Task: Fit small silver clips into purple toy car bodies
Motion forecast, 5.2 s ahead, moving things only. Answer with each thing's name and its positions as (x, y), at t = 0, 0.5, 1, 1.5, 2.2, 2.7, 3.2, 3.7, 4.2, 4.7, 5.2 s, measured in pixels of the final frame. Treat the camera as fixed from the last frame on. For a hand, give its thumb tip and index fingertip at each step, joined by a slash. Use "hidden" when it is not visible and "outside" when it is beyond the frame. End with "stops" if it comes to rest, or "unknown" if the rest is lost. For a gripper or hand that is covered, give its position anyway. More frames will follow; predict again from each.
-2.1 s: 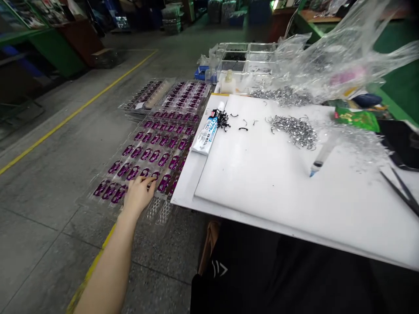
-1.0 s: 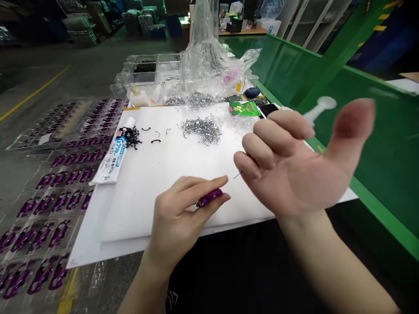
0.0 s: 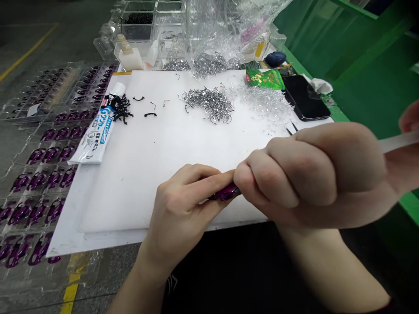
purple toy car body: (225, 193) (223, 196) (221, 198) (221, 196) (217, 196) (181, 183) (179, 181) (188, 182) (200, 187) (202, 189) (201, 175)
glue syringe with blue tip: (327, 160) (313, 160) (310, 160) (308, 159) (328, 139) (208, 136) (203, 135) stops
small silver clip: hidden hidden hidden hidden hidden hidden hidden hidden (231, 102) (219, 100) (245, 143)
left hand: (227, 189)/(246, 188) (225, 193)/(247, 185) (227, 195)/(251, 185) (228, 196)/(251, 190) (227, 193)/(246, 181) (198, 173)/(203, 187) (172, 173)/(205, 182) (199, 179)/(217, 166) (217, 187)/(223, 165) (218, 189)/(226, 168) (219, 184)/(208, 150)

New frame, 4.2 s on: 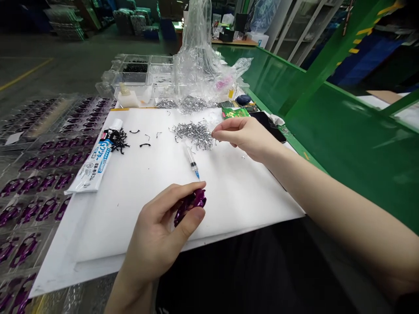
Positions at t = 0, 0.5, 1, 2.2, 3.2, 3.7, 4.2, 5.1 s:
purple toy car body: (190, 205) (192, 207) (191, 196) (190, 207) (190, 203) (186, 197) (184, 198) (186, 203)
small silver clip: (212, 136) (202, 135) (217, 173) (203, 192) hidden hidden hidden hidden
small silver clip: hidden hidden hidden hidden (226, 164) (208, 186) (200, 183) hidden
left hand: (203, 204)/(207, 187) (205, 206)/(209, 189) (205, 202)/(195, 176) (208, 215)/(206, 193) (202, 204)/(203, 189) (201, 202)/(197, 179) (199, 201)/(194, 180) (202, 208)/(199, 189)
right hand: (211, 136)/(214, 133) (203, 139)/(203, 138) (206, 186)/(218, 172) (205, 223)/(206, 205) (228, 163)/(226, 158) (207, 198)/(210, 174) (196, 199)/(197, 181) (197, 214)/(197, 192)

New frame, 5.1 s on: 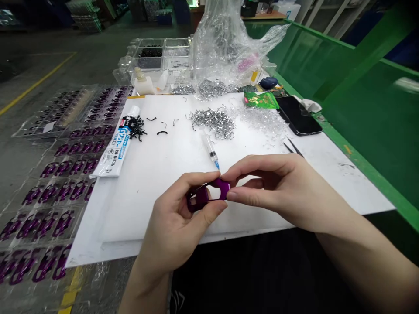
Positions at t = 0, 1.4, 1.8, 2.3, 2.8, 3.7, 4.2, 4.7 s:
purple toy car body: (208, 194) (212, 205) (203, 199) (207, 200) (204, 191) (206, 194) (213, 196) (215, 201)
small curved black plastic piece: (162, 133) (162, 133) (162, 133) (163, 134) (230, 175) (227, 184) (230, 190) hidden
left hand: (225, 200)/(223, 178) (224, 219)/(206, 224) (223, 208)/(210, 207) (226, 211)/(219, 189) (218, 197)/(221, 177) (224, 207)/(220, 180) (224, 201)/(228, 179) (232, 210)/(234, 187)
right hand: (222, 206)/(221, 182) (228, 215)/(212, 175) (219, 197)/(207, 170) (165, 131)/(159, 136) (238, 183)/(222, 175) (225, 204)/(225, 183) (229, 204)/(230, 188) (233, 212)/(226, 173)

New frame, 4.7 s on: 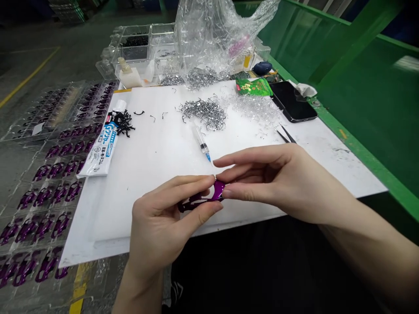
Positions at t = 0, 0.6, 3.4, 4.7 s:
purple toy car body: (202, 195) (204, 205) hidden hidden
purple toy car body: hidden hidden (75, 242) (223, 197)
glue syringe with blue tip: (202, 144) (202, 144) (190, 146) hidden
left hand: (222, 203)/(221, 179) (226, 219)/(217, 183) (117, 219)/(62, 210) (230, 193)/(235, 210)
right hand: (220, 206)/(212, 166) (229, 214)/(210, 177) (198, 154)/(191, 132) unknown

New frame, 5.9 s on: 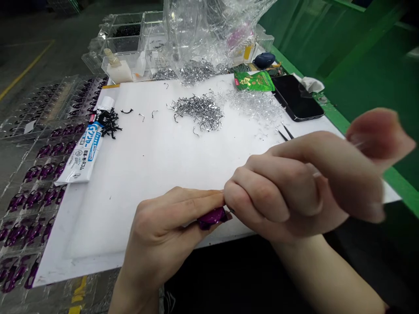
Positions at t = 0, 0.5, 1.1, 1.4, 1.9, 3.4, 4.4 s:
purple toy car body: (213, 218) (195, 205) (166, 210) (170, 197) (174, 190) (191, 196) (189, 206)
glue syringe with blue tip: (301, 176) (284, 89) (201, 138) stops
small silver clip: hidden hidden hidden hidden (234, 146) (216, 180) hidden
left hand: (218, 215)/(240, 199) (210, 200)/(215, 199) (156, 200)/(192, 212) (161, 201)/(195, 179) (181, 193)/(187, 165) (214, 207)/(199, 177) (213, 216)/(204, 185)
right hand: (371, 86)/(352, 215) (269, 58)/(261, 96) (189, 103)/(196, 107) (194, 136)/(191, 130) (239, 151)/(230, 145) (212, 192)/(219, 179) (209, 217)/(207, 195)

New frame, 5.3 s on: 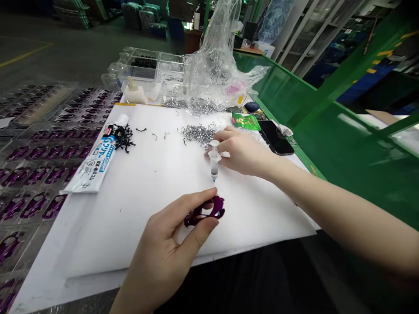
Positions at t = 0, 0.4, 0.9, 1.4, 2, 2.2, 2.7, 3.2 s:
purple toy car body: (204, 211) (207, 212) (215, 218) (216, 215) (211, 221) (208, 220) (210, 220) (209, 229)
small silver clip: hidden hidden (247, 187) (233, 202) (228, 215) hidden hidden hidden
left hand: (214, 218)/(219, 193) (217, 217)/(223, 194) (220, 216)/(225, 201) (221, 217)/(228, 206) (226, 219)/(231, 208) (225, 217)/(229, 208) (228, 228)/(219, 203) (239, 244)/(215, 207)
right hand: (216, 155)/(212, 161) (216, 154)/(213, 160) (247, 194)/(244, 184) (242, 207)/(235, 206) (246, 214)/(232, 222) (241, 218)/(227, 222) (229, 243)/(229, 193) (230, 234)/(241, 168)

